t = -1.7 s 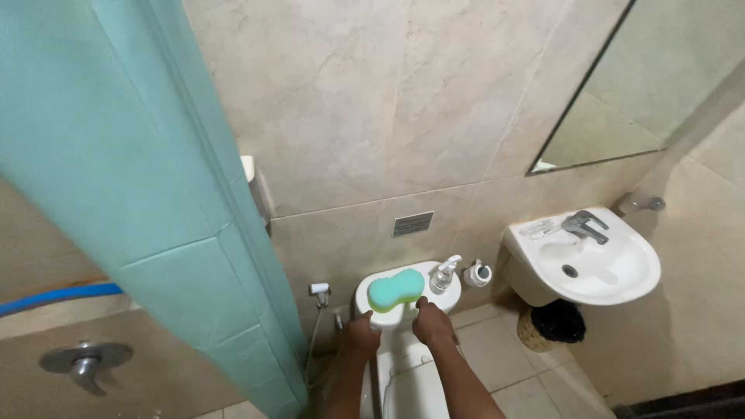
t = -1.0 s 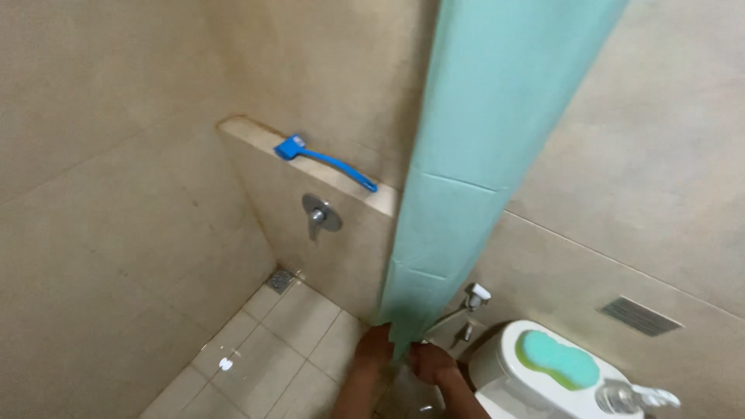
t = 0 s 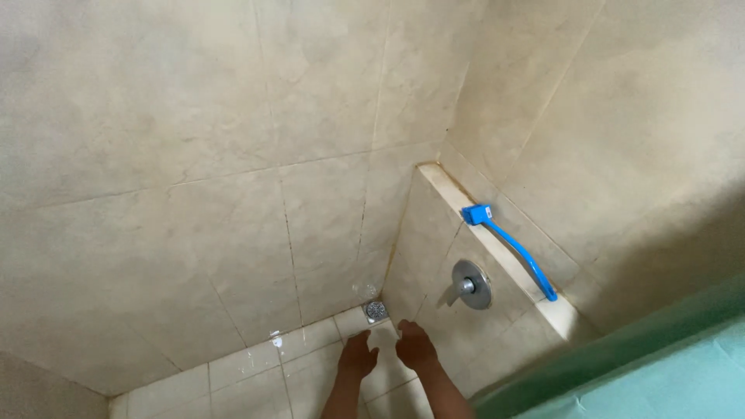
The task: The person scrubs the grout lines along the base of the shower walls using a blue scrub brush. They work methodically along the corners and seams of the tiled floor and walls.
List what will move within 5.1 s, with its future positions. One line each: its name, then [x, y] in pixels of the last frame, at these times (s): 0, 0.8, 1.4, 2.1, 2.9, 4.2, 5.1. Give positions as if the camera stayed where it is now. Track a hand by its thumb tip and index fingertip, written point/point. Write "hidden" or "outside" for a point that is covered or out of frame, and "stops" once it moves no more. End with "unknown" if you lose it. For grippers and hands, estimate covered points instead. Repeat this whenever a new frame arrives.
blue long-handled scrub brush: [510, 241] [527, 230] [536, 214] [359, 255] [172, 396] outside outside
left hand: [378, 349]/[367, 330] [482, 283]/[479, 273] [489, 265]/[486, 251] [359, 295]/[352, 290] [218, 398]/[211, 381] [166, 418]/[162, 400] outside
right hand: [399, 341]/[399, 328] [512, 252]/[518, 246] [534, 251]/[541, 236] [363, 277]/[354, 258] [219, 390]/[208, 371] outside/[141, 417] outside

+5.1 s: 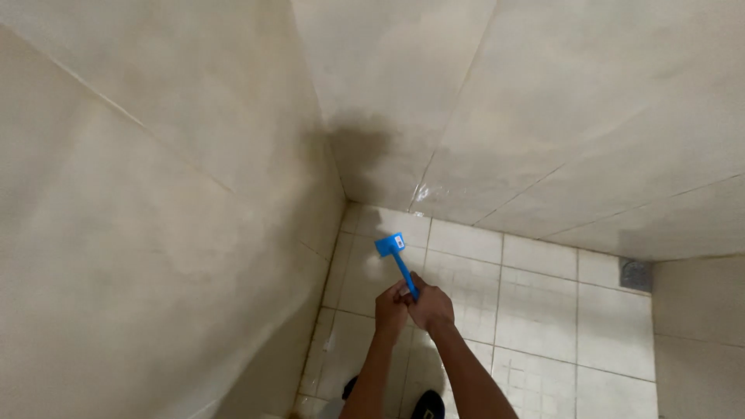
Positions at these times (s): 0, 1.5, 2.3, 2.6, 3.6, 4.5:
blue long-handled scrub brush: [405, 272] [390, 264] [387, 268] [375, 252] [368, 263] [346, 243]
left hand: [407, 296]/[410, 280] [393, 272]/[395, 277] [399, 278]/[394, 271] [384, 257]/[382, 254] [382, 273]/[376, 272] [354, 248]/[354, 252]
right hand: [407, 297]/[413, 271] [392, 283]/[394, 268] [387, 290]/[392, 272] [372, 268]/[378, 258] [371, 288]/[376, 278] [349, 261]/[351, 241]

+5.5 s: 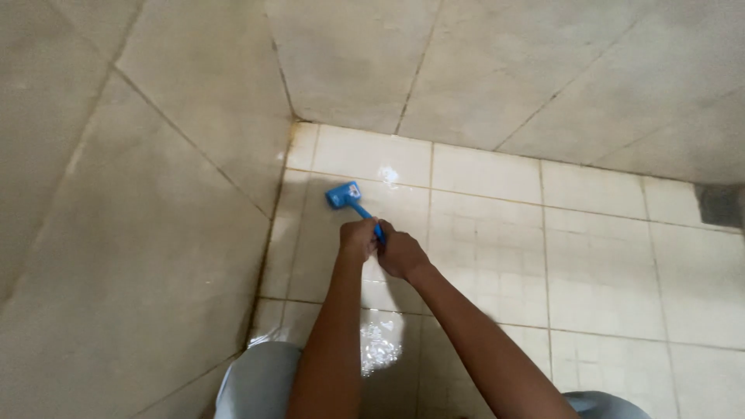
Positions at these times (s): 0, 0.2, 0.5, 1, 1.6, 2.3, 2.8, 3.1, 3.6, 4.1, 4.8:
blue long-handled scrub brush: [368, 219] [374, 227] [387, 247] [363, 235] [346, 232] [344, 231] [356, 242] [374, 258] [384, 292] [410, 246] [430, 265]
left hand: [374, 217]/[375, 227] [378, 223]/[383, 228] [395, 241]/[395, 249] [370, 233]/[369, 238] [354, 234]/[352, 237] [347, 215]/[353, 223] [360, 225]/[365, 232] [377, 244]/[380, 248] [374, 261]/[377, 274] [411, 268]/[410, 284] [427, 287]/[427, 309]
right hand: [377, 247]/[384, 224] [390, 256]/[389, 226] [403, 290]/[408, 261] [374, 267]/[384, 270] [360, 264]/[374, 261] [355, 239]/[357, 272] [365, 255]/[370, 284] [388, 271]/[386, 294] [372, 268]/[376, 279] [405, 230]/[403, 229] [427, 245]/[423, 247]

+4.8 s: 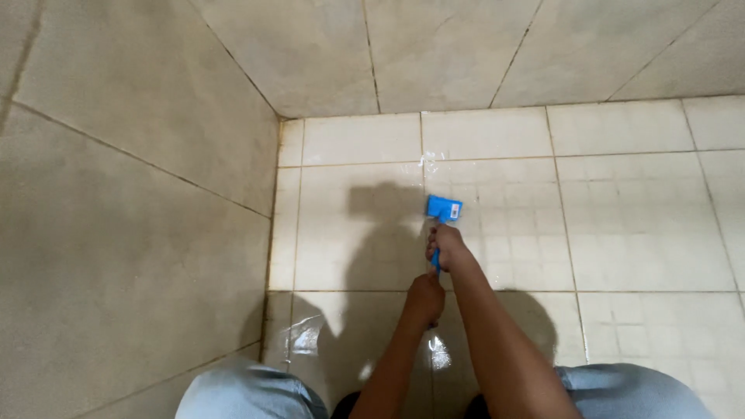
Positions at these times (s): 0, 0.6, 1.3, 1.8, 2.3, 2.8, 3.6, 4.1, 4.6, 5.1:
blue long-handled scrub brush: [438, 247] [445, 247] [448, 221] [435, 214] [422, 235] [411, 216] [406, 223] [391, 215] [373, 219] [378, 234]
left hand: [433, 270]/[438, 292] [441, 267]/[442, 288] [446, 237]/[449, 264] [431, 230]/[435, 257] [418, 252]/[423, 281] [410, 235]/[416, 259] [402, 241]/[412, 266] [391, 227]/[403, 253] [369, 226]/[375, 251] [386, 245]/[387, 258]
right hand: [435, 226]/[431, 229] [445, 227]/[442, 226] [447, 205]/[444, 204] [434, 195]/[430, 198] [419, 211]/[418, 218] [408, 193]/[407, 200] [402, 201]/[400, 210] [387, 188]/[384, 196] [368, 196]/[367, 197] [369, 215]/[369, 220]

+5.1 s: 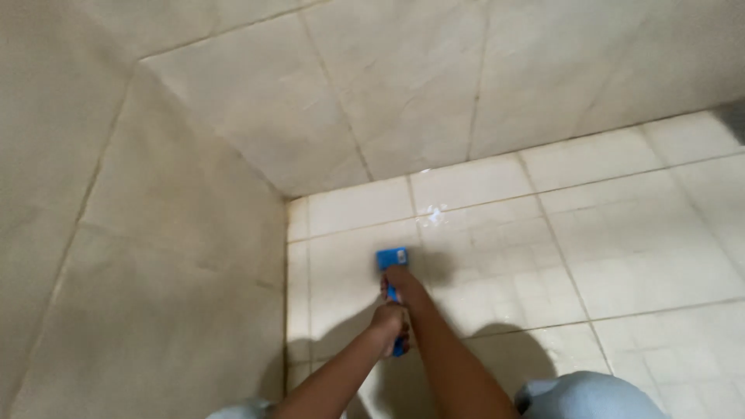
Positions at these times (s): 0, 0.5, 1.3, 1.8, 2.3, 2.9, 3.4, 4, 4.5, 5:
blue long-handled scrub brush: [393, 293] [423, 278] [382, 237] [342, 244] [356, 247] [385, 218] [367, 236] [363, 222] [357, 229] [354, 238]
left hand: [402, 305]/[404, 318] [432, 288]/[443, 303] [383, 238]/[387, 261] [341, 244]/[347, 266] [355, 251]/[357, 272] [385, 222]/[388, 241] [368, 240]/[371, 260] [363, 223]/[368, 243] [356, 233]/[363, 253] [355, 243]/[360, 263]
right hand: [383, 275]/[383, 280] [413, 262]/[410, 268] [379, 219]/[379, 220] [340, 224]/[341, 227] [353, 231]/[353, 232] [384, 200]/[384, 200] [366, 218]/[367, 219] [359, 203]/[360, 205] [354, 210]/[351, 213] [351, 219]/[350, 221]

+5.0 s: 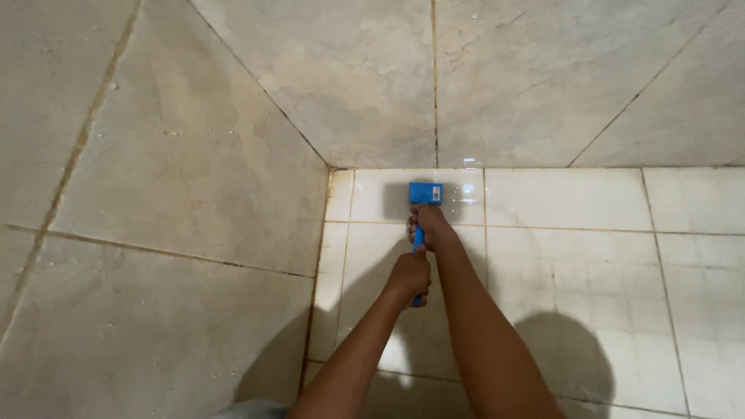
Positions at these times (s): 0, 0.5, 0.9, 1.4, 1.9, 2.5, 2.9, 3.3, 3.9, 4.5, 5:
blue long-handled scrub brush: [419, 235] [418, 220] [414, 232] [408, 233] [410, 226] [386, 249] [390, 230] [391, 227] [381, 241] [387, 225] [382, 250]
left hand: [424, 245]/[427, 270] [421, 228]/[427, 252] [418, 241]/[423, 267] [413, 243]/[418, 269] [414, 234]/[422, 258] [388, 258]/[397, 281] [392, 239]/[404, 259] [392, 233]/[405, 256] [385, 250]/[399, 272] [388, 234]/[405, 257] [384, 260]/[403, 284]
right hand: [414, 208]/[413, 210] [414, 192]/[409, 197] [408, 209]/[403, 205] [403, 210]/[400, 210] [403, 201]/[395, 202] [377, 223]/[376, 227] [380, 205]/[376, 210] [382, 200]/[379, 206] [370, 218]/[369, 223] [375, 202]/[372, 205] [367, 225]/[370, 231]

